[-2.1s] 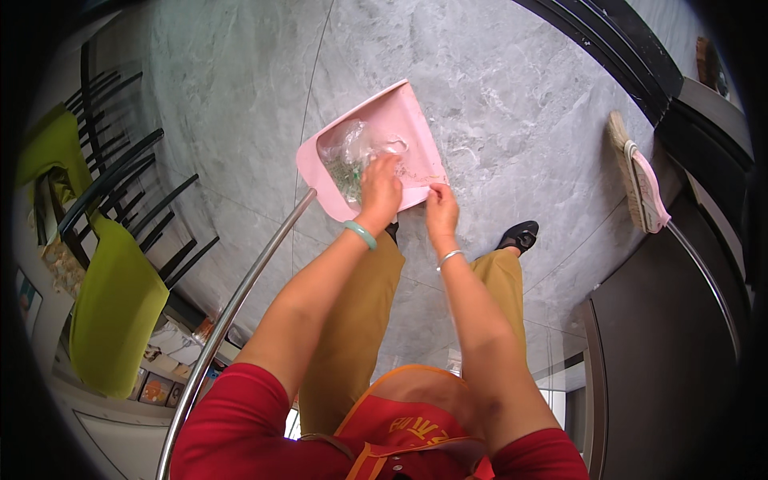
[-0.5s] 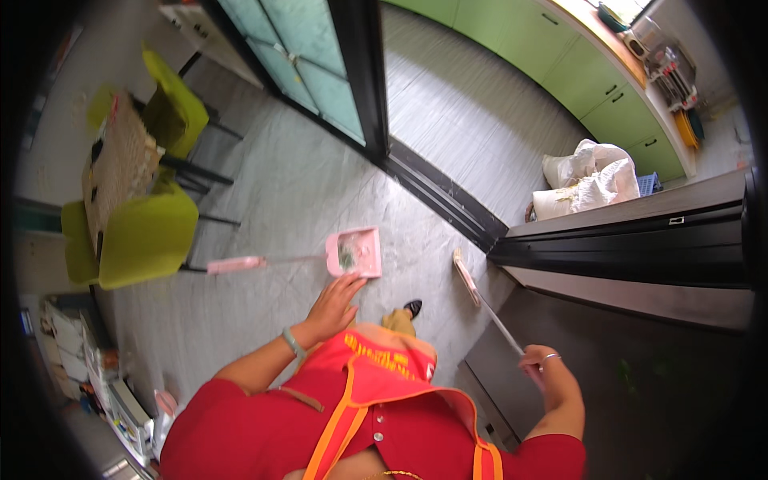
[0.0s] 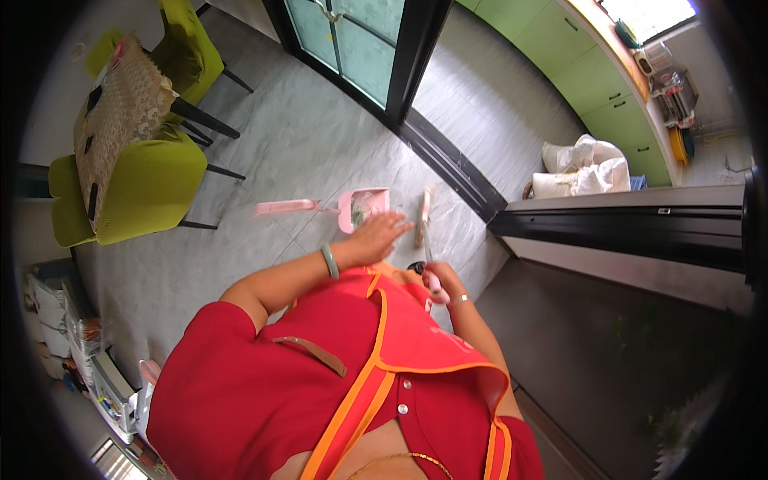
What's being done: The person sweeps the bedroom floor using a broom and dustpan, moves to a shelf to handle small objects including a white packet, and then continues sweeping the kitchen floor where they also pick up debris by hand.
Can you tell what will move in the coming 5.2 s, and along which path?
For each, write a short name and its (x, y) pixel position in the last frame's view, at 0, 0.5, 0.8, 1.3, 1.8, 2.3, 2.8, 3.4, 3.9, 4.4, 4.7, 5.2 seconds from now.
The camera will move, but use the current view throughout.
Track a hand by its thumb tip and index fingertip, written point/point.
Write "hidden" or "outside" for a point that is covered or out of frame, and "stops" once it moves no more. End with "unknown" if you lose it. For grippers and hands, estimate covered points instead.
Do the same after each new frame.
pink long-handled dustpan: (362, 208) (362, 208) (363, 205) (384, 199) (455, 149) (457, 108) (463, 62) (455, 33) (458, 61) (498, 80) (510, 87) (505, 82)
pink broom with metal handle: (425, 221) (365, 189) (387, 183) (408, 174) (523, 134) (536, 170) (505, 127) (455, 53) (540, 91) (604, 131) (597, 129) (550, 90)
crumpled clear plastic wrapper with green scraps: (361, 214) (361, 214) (361, 209) (384, 205) (453, 152) (455, 112) (461, 64) (453, 35) (459, 63) (499, 83) (510, 88) (505, 84)
left hand: (391, 245)/(409, 223) (304, 210)/(315, 190) (292, 219)/(286, 212) (332, 195)/(323, 191) (439, 127)/(430, 128) (485, 82)/(476, 83) (484, 23)/(478, 23) (492, 5)/(485, 5) (521, 21)/(516, 20) (561, 35)/(557, 34) (570, 38)/(567, 37) (565, 32)/(560, 31)
right hand: (425, 266)/(428, 272) (369, 227)/(371, 233) (385, 237)/(386, 244) (427, 226)/(426, 231) (540, 182)/(537, 185) (552, 163)/(552, 165) (490, 103)/(490, 106) (508, 64)/(508, 66) (577, 90)/(578, 93) (608, 117)/(608, 119) (587, 114)/(588, 117) (576, 101)/(572, 107)

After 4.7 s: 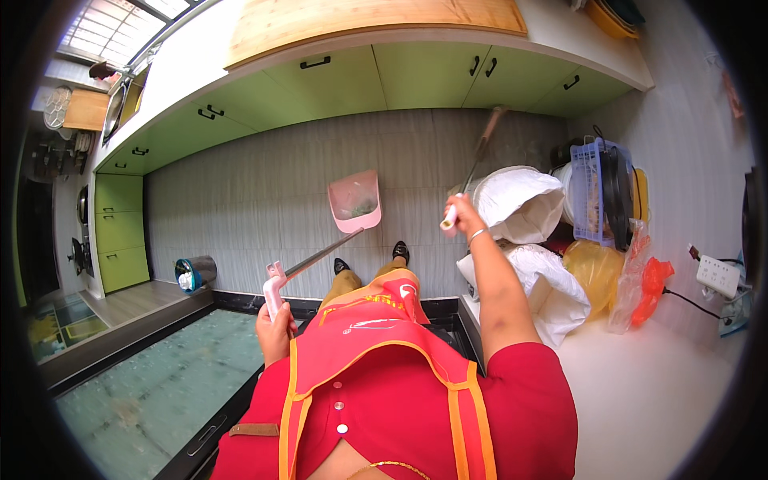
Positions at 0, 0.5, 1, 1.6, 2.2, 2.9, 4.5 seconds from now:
pink long-handled dustpan: (355, 202) (323, 199) (314, 160) (360, 137) (353, 134) (323, 172) (337, 151)
pink broom with metal handle: (488, 132) (381, 170) (463, 125) (519, 116) (398, 90) (419, 127) (468, 110)
crumpled clear plastic wrapper with green scraps: (356, 205) (325, 204) (315, 165) (364, 141) (358, 138) (325, 176) (340, 155)
clear bluish plastic bag: hidden hidden (525, 132) (531, 117) (401, 129) stops
left hand: (285, 305)/(285, 305) (276, 273)/(275, 275) (273, 226)/(271, 229) (290, 204)/(287, 209) (304, 203)/(303, 207) (300, 239)/(298, 239) (306, 211)/(303, 213)
right hand: (447, 200)/(453, 197) (408, 245)/(417, 229) (459, 216)/(475, 202) (504, 166)/(506, 169) (447, 152)/(452, 154) (482, 185)/(482, 189) (487, 143)/(493, 148)

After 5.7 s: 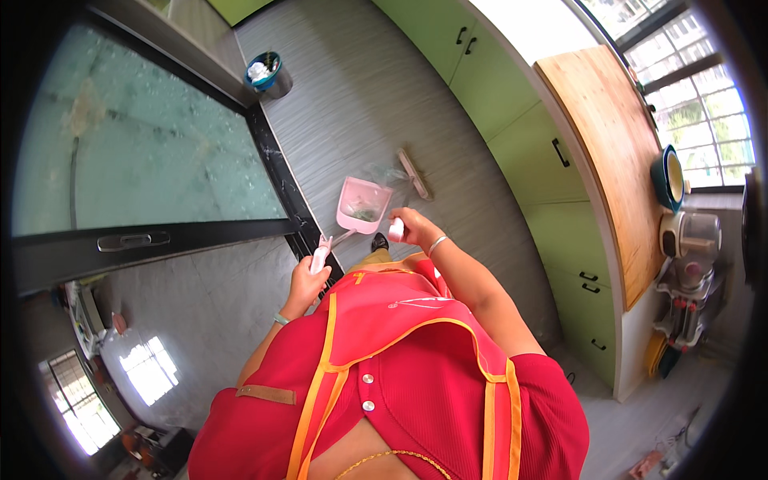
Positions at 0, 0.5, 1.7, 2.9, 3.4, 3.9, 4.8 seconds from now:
pink long-handled dustpan: (362, 205) (321, 225) (318, 241) (307, 92) (294, 55) (293, 37) (301, 1)
pink broom with metal handle: (414, 175) (421, 203) (364, 188) (386, 80) (388, 52) (395, 44) outside
crumpled clear plastic wrapper with green scraps: (364, 211) (324, 229) (322, 245) (312, 94) (298, 57) (295, 39) (303, 2)
clear bluish plastic bag: (383, 172) (341, 186) (344, 173) (331, 143) stops
left hand: (328, 268)/(322, 269) (301, 282)/(297, 285) (301, 290)/(299, 294) (257, 167)/(257, 174) (259, 99)/(257, 104) (260, 72)/(258, 77) (278, 23)/(275, 29)
right hand: (389, 216)/(391, 218) (488, 259)/(479, 264) (375, 191)/(377, 196) (357, 123)/(360, 126) (420, 75)/(422, 77) (369, 57)/(367, 61) (360, 5)/(359, 5)

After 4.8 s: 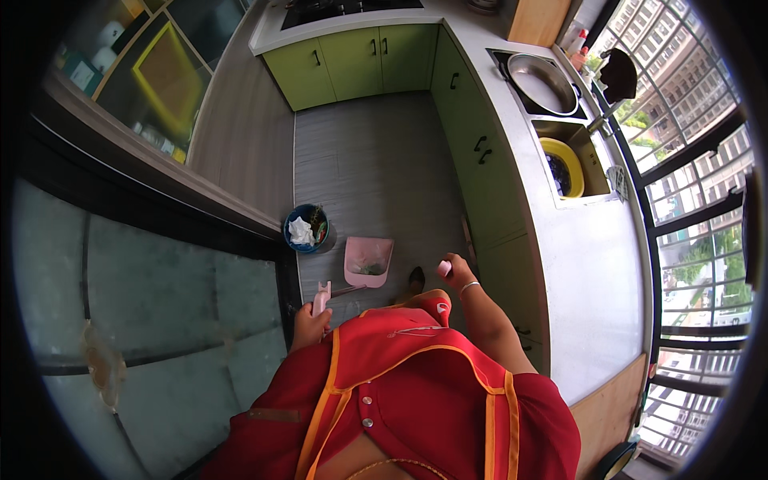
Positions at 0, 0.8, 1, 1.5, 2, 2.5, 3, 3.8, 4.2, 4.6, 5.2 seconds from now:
pink long-handled dustpan: (367, 262) (365, 184) (363, 170) (343, 153) (350, 129) (357, 102) (351, 115) (334, 140) (334, 145) (332, 155) (330, 169)
pink broom with metal handle: (467, 238) (440, 164) (443, 168) (382, 149) (395, 85) (405, 64) (387, 117) (347, 83) (347, 121) (340, 132) (306, 153)
crumpled clear plastic wrapper with green scraps: (370, 266) (367, 188) (363, 175) (343, 158) (353, 132) (359, 104) (353, 119) (338, 144) (337, 147) (336, 157) (336, 172)
left hand: (329, 309)/(324, 310) (327, 232)/(324, 235) (319, 216)/(316, 219) (313, 192)/(310, 195) (322, 169)/(318, 173) (340, 140)/(336, 150) (341, 151)/(336, 162) (354, 183)/(350, 196) (349, 185)/(345, 196) (353, 200)/(350, 211) (361, 215)/(358, 227)
right hand: (440, 262)/(439, 261) (445, 225)/(443, 230) (429, 221)/(424, 225) (418, 186)/(416, 186) (424, 138)/(424, 140) (425, 100)/(426, 103) (454, 177)/(453, 175) (392, 104)/(393, 109) (429, 141)/(432, 147) (436, 134)/(435, 139) (382, 167)/(379, 166)

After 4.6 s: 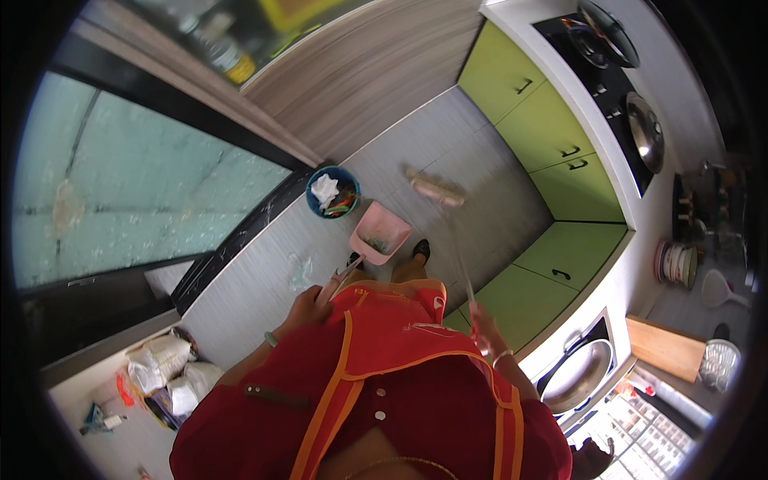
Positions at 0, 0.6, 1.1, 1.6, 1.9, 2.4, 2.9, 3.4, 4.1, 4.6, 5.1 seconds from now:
pink long-handled dustpan: (379, 234) (357, 250) (338, 255) (337, 255) (323, 264) (309, 271) (309, 299) (298, 334) (310, 326) (296, 334) (229, 357)
pink broom with metal handle: (437, 190) (397, 159) (362, 161) (377, 178) (384, 224) (456, 228) (447, 233) (366, 291) (492, 257) (434, 277) (307, 298)
crumpled clear plastic wrapper with green scraps: (378, 241) (357, 258) (337, 263) (338, 264) (323, 272) (307, 277) (308, 305) (298, 340) (310, 330) (296, 339) (229, 361)
left hand: (330, 303)/(324, 299) (316, 325)/(309, 320) (299, 328)/(296, 322) (298, 329)/(293, 324) (282, 323)/(280, 318) (269, 325)/(268, 319) (262, 345)/(260, 338) (249, 363)/(248, 360) (241, 384)/(240, 380) (231, 381)/(230, 377) (200, 388)/(199, 381)
right hand: (474, 308)/(471, 304) (420, 255)/(423, 247) (439, 235)/(439, 225) (467, 248)/(465, 243) (467, 319)/(469, 305) (464, 327)/(464, 325) (424, 320)/(428, 313) (391, 381)/(394, 373) (465, 310)/(464, 307) (398, 359)/(407, 351) (302, 361)/(315, 351)

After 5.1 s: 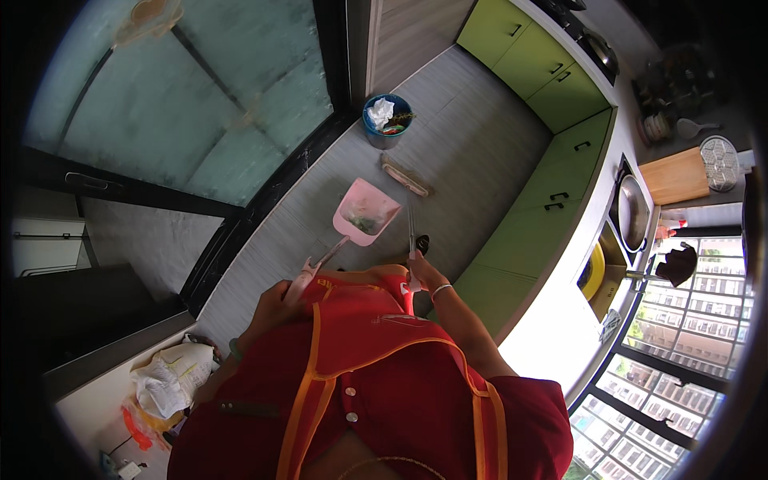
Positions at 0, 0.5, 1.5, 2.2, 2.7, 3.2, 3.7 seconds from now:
pink long-handled dustpan: (366, 212) (292, 252) (280, 276) (258, 286) (254, 288) (252, 292) (238, 293)
pink broom with metal handle: (407, 179) (380, 198) (353, 228) (319, 256) (321, 263) (300, 265) (289, 235)
crumpled clear plastic wrapper with green scraps: (364, 221) (291, 260) (280, 284) hidden hidden hidden (238, 300)
clear bluish plastic bag: (354, 202) (354, 202) (344, 217) (318, 250) (312, 254) (307, 257) (300, 261)
left hand: (303, 301)/(295, 295) (251, 339)/(250, 337) (257, 311)/(253, 308) (257, 310)/(253, 303) (256, 311)/(253, 303) (249, 318)/(244, 313) (235, 332)/(231, 327)
right hand: (409, 260)/(416, 249) (423, 281)/(424, 273) (388, 318)/(387, 314) (365, 363)/(373, 346) (377, 369)/(380, 352) (376, 382)/(378, 363) (373, 357)/(380, 338)

